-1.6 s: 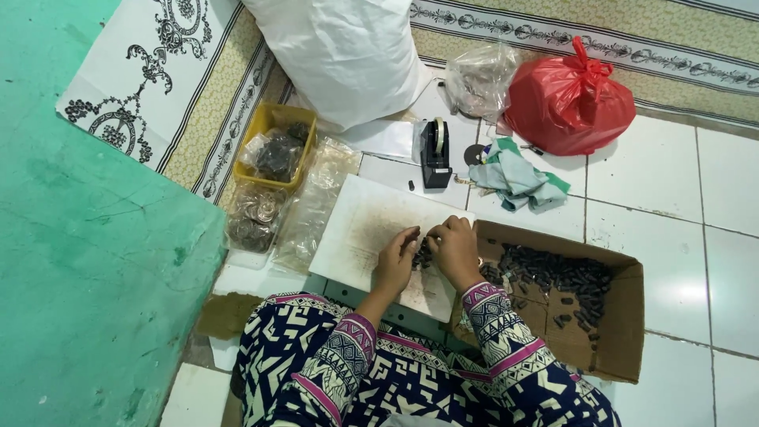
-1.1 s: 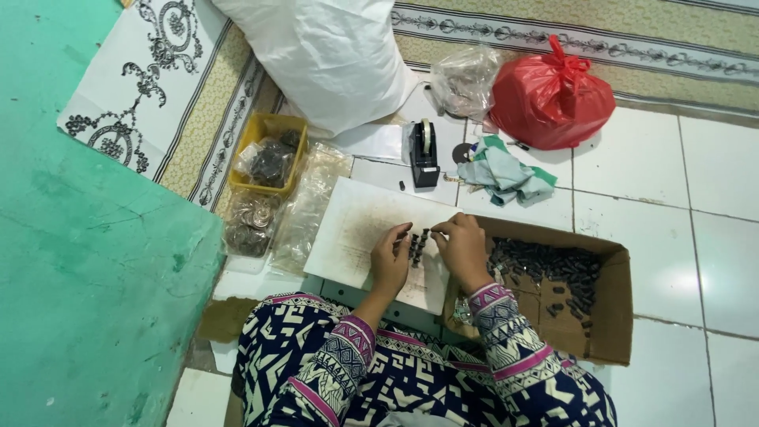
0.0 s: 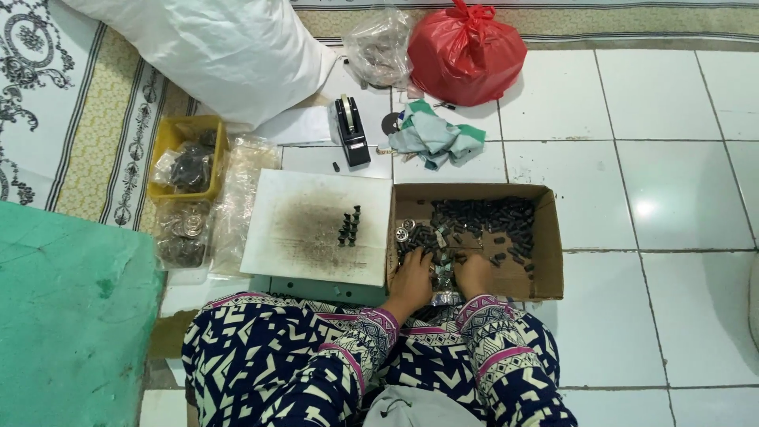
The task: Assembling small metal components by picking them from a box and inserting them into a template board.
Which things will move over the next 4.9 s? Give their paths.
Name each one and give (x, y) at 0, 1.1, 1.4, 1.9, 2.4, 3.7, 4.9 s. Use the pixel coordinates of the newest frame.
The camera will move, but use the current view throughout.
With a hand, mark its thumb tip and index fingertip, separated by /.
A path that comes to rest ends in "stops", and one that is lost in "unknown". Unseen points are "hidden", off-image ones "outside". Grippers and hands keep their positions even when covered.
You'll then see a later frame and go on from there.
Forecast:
small black metal component: hidden hidden (426, 268) (401, 304) (385, 310) (346, 273) (330, 236)
left hand: (425, 278)/(429, 255) (426, 273)/(427, 252) (420, 276)/(421, 269) (391, 317)/(391, 306) (378, 326)/(377, 312) (335, 282)/(336, 271) (315, 250)/(314, 226)
right hand: (458, 266)/(459, 259) (431, 258)/(434, 246) (429, 271)/(431, 266) (404, 307)/(402, 302) (384, 321)/(382, 316) (344, 276)/(346, 272) (335, 233)/(335, 232)

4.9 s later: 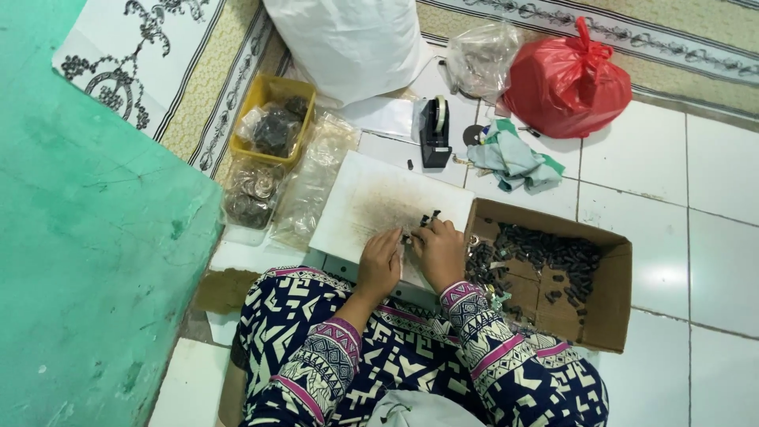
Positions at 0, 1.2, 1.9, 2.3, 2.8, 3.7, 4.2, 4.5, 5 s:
small black metal component: hidden hidden hidden (461, 309) (451, 317) (453, 326) (443, 331) (439, 330) (428, 296)
left hand: (395, 250)/(401, 227) (500, 277)/(504, 267) (502, 285)/(513, 265) (455, 316)/(463, 304) (450, 326)/(452, 320) (448, 334)/(450, 321) (439, 340)/(437, 327) (434, 338)/(433, 325) (422, 303)/(423, 293)
right hand: (416, 239)/(416, 238) (520, 275)/(519, 267) (511, 276)/(514, 272) (466, 316)/(464, 307) (457, 323)/(457, 314) (462, 330)/(458, 323) (453, 339)/(447, 333) (449, 336)/(446, 333) (434, 307)/(435, 295)

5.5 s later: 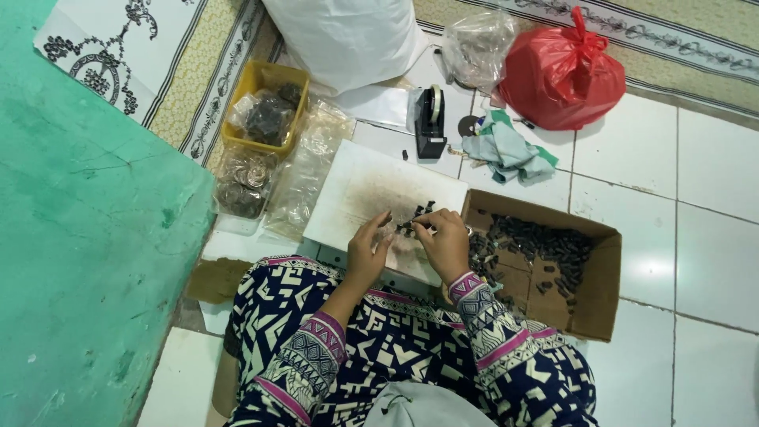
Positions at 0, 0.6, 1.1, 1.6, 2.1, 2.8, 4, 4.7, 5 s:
small black metal component: hidden hidden hidden hidden hidden (487, 289) (447, 313) (423, 279) (416, 249)
left hand: (390, 232)/(388, 210) (392, 232)/(392, 204) (435, 249)/(443, 231) (509, 287)/(512, 277) (516, 297)/(518, 284) (495, 304)/(496, 283) (449, 329)/(445, 314) (416, 289)/(418, 279) (412, 259)/(412, 249)
right hand: (417, 225)/(417, 221) (409, 219)/(409, 218) (440, 242)/(442, 238) (534, 308)/(537, 304) (533, 293)/(532, 294) (495, 295)/(496, 291) (459, 322)/(458, 316) (432, 284)/(432, 275) (423, 251)/(423, 245)

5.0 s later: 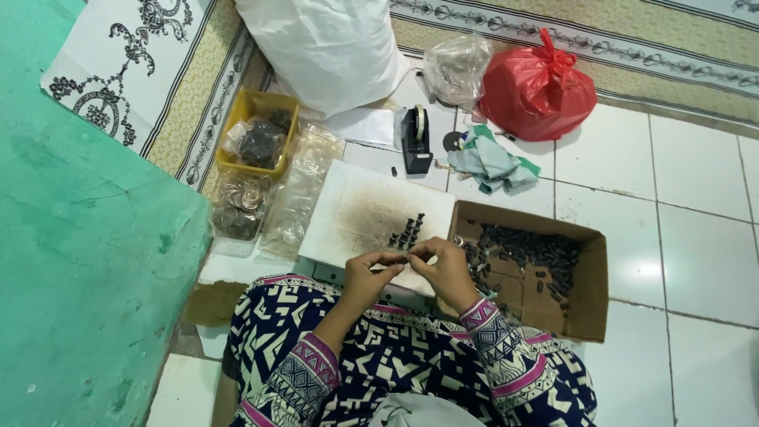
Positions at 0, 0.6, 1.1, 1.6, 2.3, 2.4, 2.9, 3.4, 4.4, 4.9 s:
small black metal component: (406, 257) (402, 227) (399, 230) stops
small black metal component: hidden hidden hidden hidden hidden hidden (513, 279) (461, 303) (439, 331) (412, 313)
left hand: (401, 266)/(400, 256) (385, 228)/(386, 212) (389, 230)/(393, 213) (438, 243)/(443, 234) (520, 287)/(520, 281) (523, 285)/(520, 281) (516, 287)/(515, 274) (460, 310)/(460, 304) (435, 341)/(437, 332) (409, 325)/(407, 313)
right hand: (412, 258)/(412, 252) (407, 219)/(408, 217) (408, 225)/(406, 223) (467, 258)/(467, 254) (528, 287)/(531, 289) (529, 286)/(531, 289) (515, 280)/(519, 277) (468, 308)/(464, 305) (448, 338)/(446, 330) (423, 316)/(417, 310)

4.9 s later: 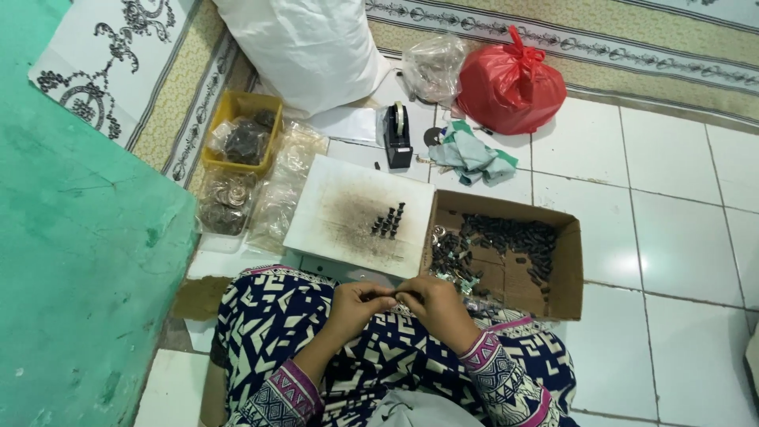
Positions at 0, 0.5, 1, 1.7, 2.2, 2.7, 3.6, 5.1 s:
small black metal component: (396, 293) (380, 232) (378, 201) (379, 207) stops
left hand: (393, 304)/(391, 293) (374, 236)/(371, 224) (359, 198)/(360, 182) (375, 206)/(375, 194) (497, 230)/(506, 218) (496, 245)/(503, 221) (468, 281)/(472, 273) (460, 282)/(462, 270)
right hand: (405, 293)/(400, 288) (390, 233)/(389, 227) (383, 196)/(384, 193) (415, 213)/(416, 207) (515, 256)/(525, 243) (512, 237)/(531, 224) (483, 282)/(484, 276) (479, 278)/(485, 262)

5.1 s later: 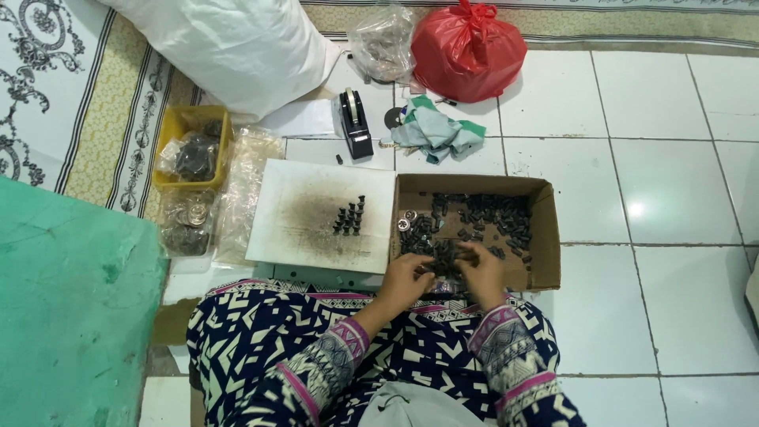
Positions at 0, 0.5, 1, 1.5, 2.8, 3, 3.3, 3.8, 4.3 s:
small black metal component: hidden hidden hidden hidden (464, 244) (433, 275) (413, 301) (405, 314) (388, 321)
left hand: (431, 274)/(432, 261) (433, 270)/(431, 274) (435, 252)/(440, 241) (438, 252)/(446, 237) (437, 276)/(439, 253) (425, 283)/(428, 270) (409, 310)/(409, 302) (396, 323)/(394, 309) (384, 330)/(382, 315)
right hand: (455, 263)/(459, 246) (455, 277)/(460, 272) (470, 232)/(473, 226) (461, 239)/(465, 224) (461, 251)/(471, 238) (433, 282)/(443, 266) (414, 309)/(418, 291) (409, 311)/(406, 308) (393, 323)/(393, 318)

